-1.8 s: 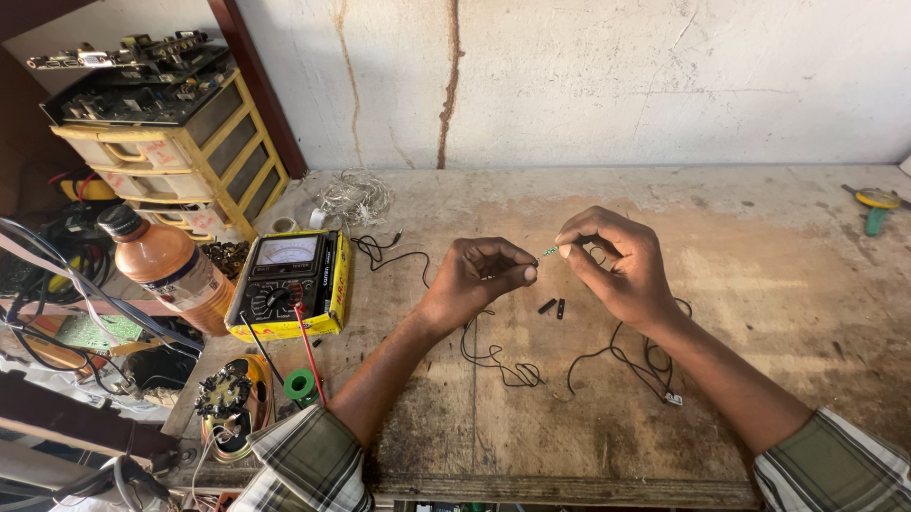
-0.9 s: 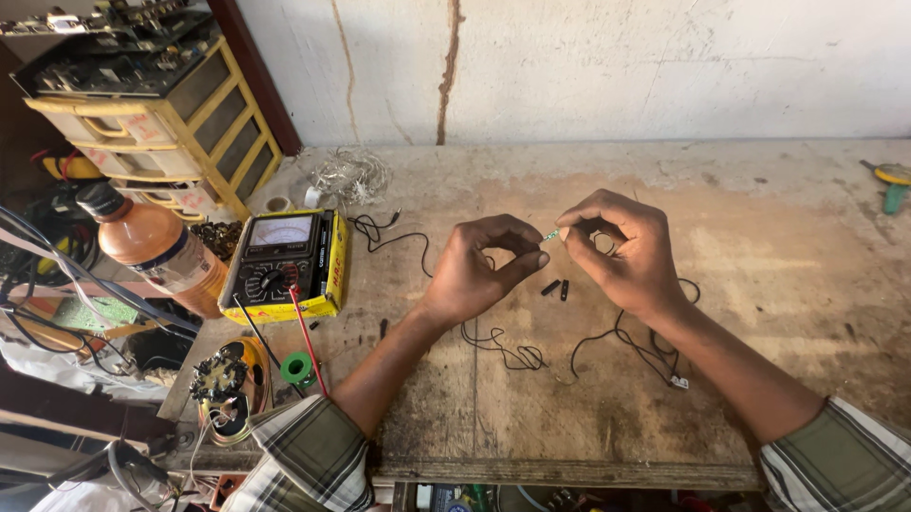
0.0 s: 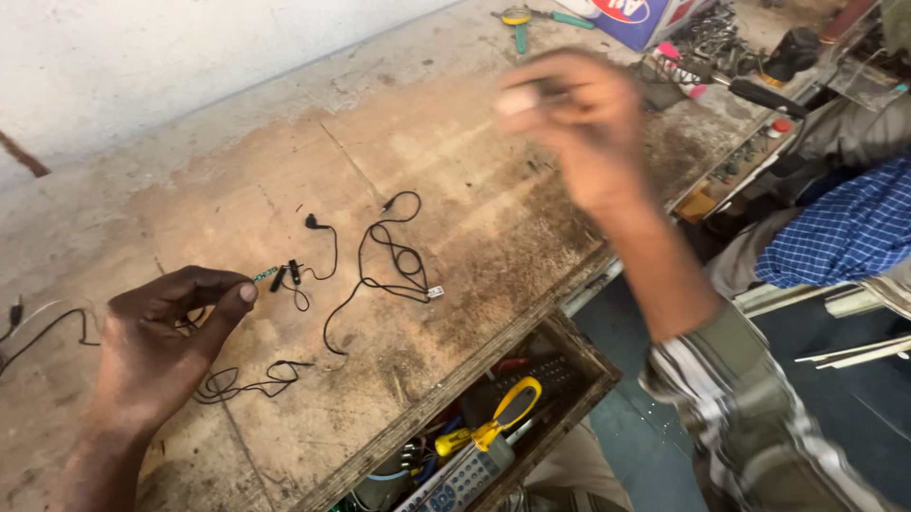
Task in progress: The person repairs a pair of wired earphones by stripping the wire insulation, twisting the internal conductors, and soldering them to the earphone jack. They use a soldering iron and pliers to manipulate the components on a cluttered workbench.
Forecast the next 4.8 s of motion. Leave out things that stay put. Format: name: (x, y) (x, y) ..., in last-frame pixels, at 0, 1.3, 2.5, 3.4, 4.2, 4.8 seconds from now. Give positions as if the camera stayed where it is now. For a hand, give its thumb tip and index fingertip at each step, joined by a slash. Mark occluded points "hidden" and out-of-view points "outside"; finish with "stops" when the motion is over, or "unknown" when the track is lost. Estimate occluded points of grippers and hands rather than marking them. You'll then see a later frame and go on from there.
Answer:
black earphones with small green circuit board: (214, 334) (232, 364) (214, 368) stops
soldering iron with black handle: (754, 92) (605, 278) (628, 306) outside outside outside
wooden drawer: (477, 434) (477, 434) (477, 434) (477, 434) (467, 498) (460, 504)
long screwdriver with yellow and black handle: (491, 430) (491, 430) (491, 430) (491, 430) (491, 430) (454, 462)
black remote control: (541, 381) (541, 381) (541, 381) (541, 381) (541, 381) (496, 386)
left hand: (248, 290)/(246, 283) (277, 318)/(280, 313) (242, 309)/(237, 283) outside outside outside
right hand: (524, 113)/(523, 88) (633, 282)/(632, 301) (667, 296)/(654, 318) outside outside (527, 428)/(489, 444)

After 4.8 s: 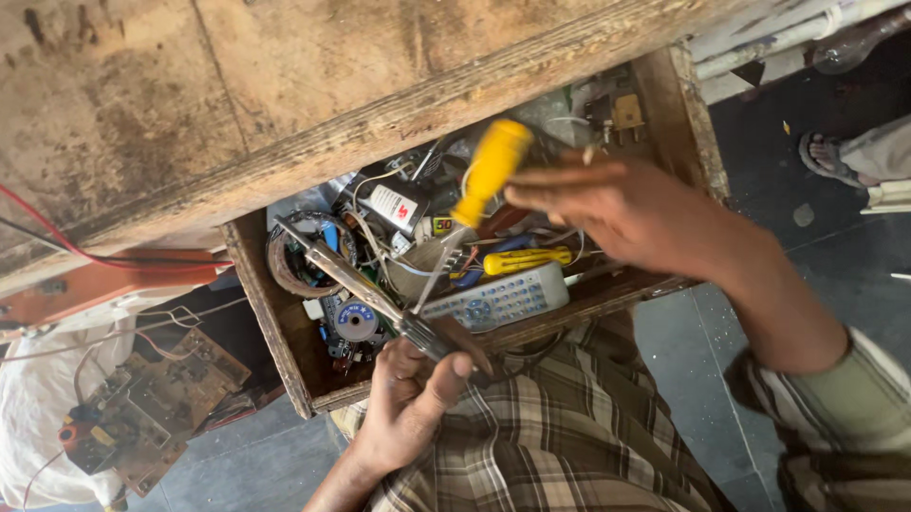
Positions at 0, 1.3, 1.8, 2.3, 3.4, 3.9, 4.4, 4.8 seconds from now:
soldering iron with black handle: (406, 324) (402, 356) (402, 354) (400, 364) (456, 221) (469, 240) (419, 256) (402, 234)
long screwdriver with yellow and black handle: (470, 208) (416, 230) stops
silver remote control: (495, 302) (507, 274) (583, 163) (538, 210) (539, 199) stops
green-handled wire cutter pliers: hidden hidden hidden hidden outside outside (640, 5) (537, 219)
left hand: (460, 364)/(476, 368) (453, 397)/(461, 390) (458, 396)/(466, 389) (467, 390)/(466, 386) (485, 265)/(470, 226) (502, 281)/(486, 252) (458, 291)/(461, 245) (448, 269)/(466, 257)
right hand: (567, 195)/(515, 195) (550, 261)/(549, 231) (631, 168)/(657, 146) (583, 266)/(604, 227) outside unknown

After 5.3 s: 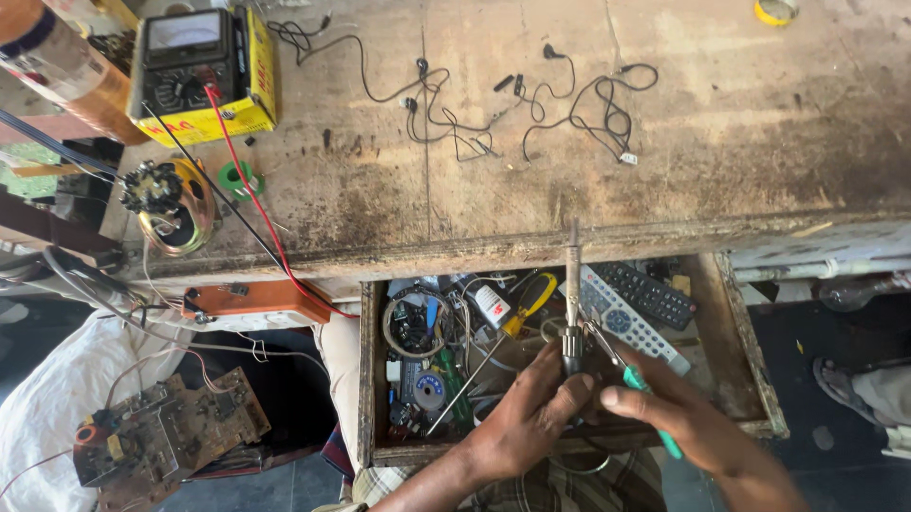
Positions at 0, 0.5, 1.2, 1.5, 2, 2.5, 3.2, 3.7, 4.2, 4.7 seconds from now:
soldering iron with black handle: (572, 334) (556, 333) (561, 325) (554, 322) (559, 325) (557, 327) (556, 333) (557, 335) (560, 335) (553, 331)
green-handled wire cutter pliers: (629, 377) (678, 300) (648, 268) (671, 280) (669, 286) (665, 291) (670, 298) (683, 304) (689, 302) (701, 308)
left hand: (587, 377)/(599, 353) (568, 367)/(560, 361) (568, 364)/(564, 347) (555, 357)/(553, 334) (557, 357)/(557, 331) (558, 357)/(557, 327) (554, 359)/(547, 325) (557, 360)/(549, 328) (558, 361)/(552, 330) (548, 353)/(543, 322)
right hand: (619, 396)/(602, 343) (663, 326)/(676, 268) (652, 301)/(665, 237) (671, 317)/(685, 240) (672, 322)/(690, 240) (673, 325)/(687, 243) (684, 344)/(689, 256) (696, 348)/(702, 264) (699, 345)/(715, 257) (711, 355)/(716, 261)

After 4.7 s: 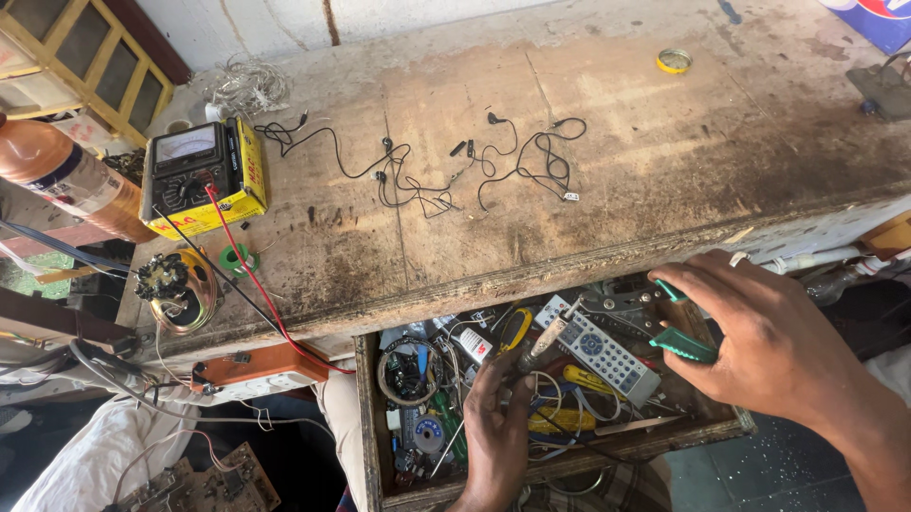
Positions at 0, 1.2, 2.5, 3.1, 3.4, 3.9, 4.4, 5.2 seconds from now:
right hand: (672, 358)/(657, 272) (684, 361)/(675, 274) (676, 362)/(674, 274) (675, 361)/(672, 275) (676, 363)/(671, 278) (674, 350)/(676, 279) (665, 355)/(667, 273) (666, 357)/(672, 287)

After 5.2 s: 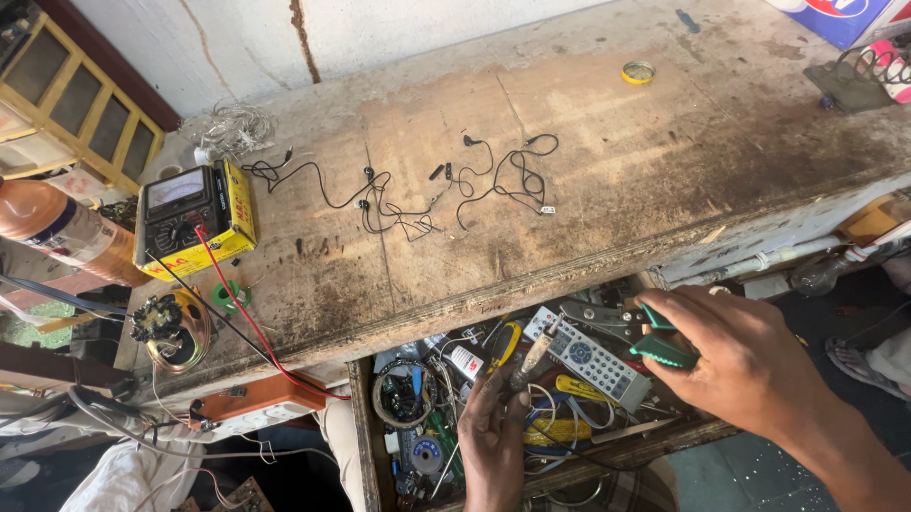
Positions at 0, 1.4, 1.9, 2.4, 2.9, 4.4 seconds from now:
soldering iron with black handle: (524, 371) (527, 371) (527, 374) (525, 372) (526, 380) (702, 161)
green-handled wire cutter pliers: (633, 329) (645, 321) (634, 333) (643, 335) (668, 303) (674, 199)
left hand: (524, 397)/(514, 365) (530, 398)/(516, 367) (529, 398)/(517, 366) (525, 396)/(516, 365) (528, 399)/(521, 369) (663, 240)/(657, 206)
right hand: (648, 359)/(645, 291) (652, 352)/(653, 290) (651, 370)/(640, 285) (662, 365)/(658, 298) (666, 327)/(665, 303) (722, 181)/(751, 158)

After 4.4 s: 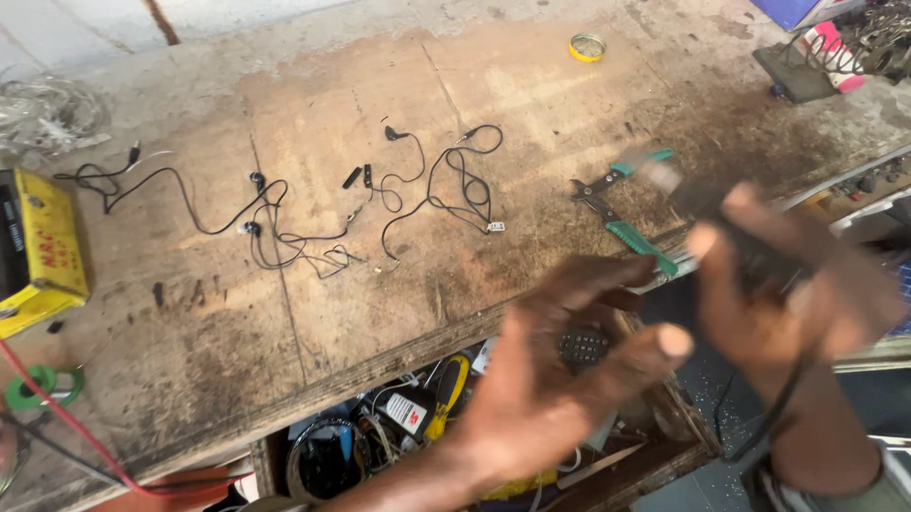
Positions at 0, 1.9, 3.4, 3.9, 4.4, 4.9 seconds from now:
soldering iron with black handle: (690, 195) hidden (765, 44) (681, 21) (656, 7) (675, 51)
small round yellow flux tin: (587, 48) (587, 48) (587, 48) (587, 48) (592, 60) (588, 112)
left hand: (682, 349)/(660, 282) (261, 96)/(247, 97) (264, 91)/(242, 93) (248, 100)/(235, 95) (242, 104)/(232, 104) (241, 113)/(233, 109)

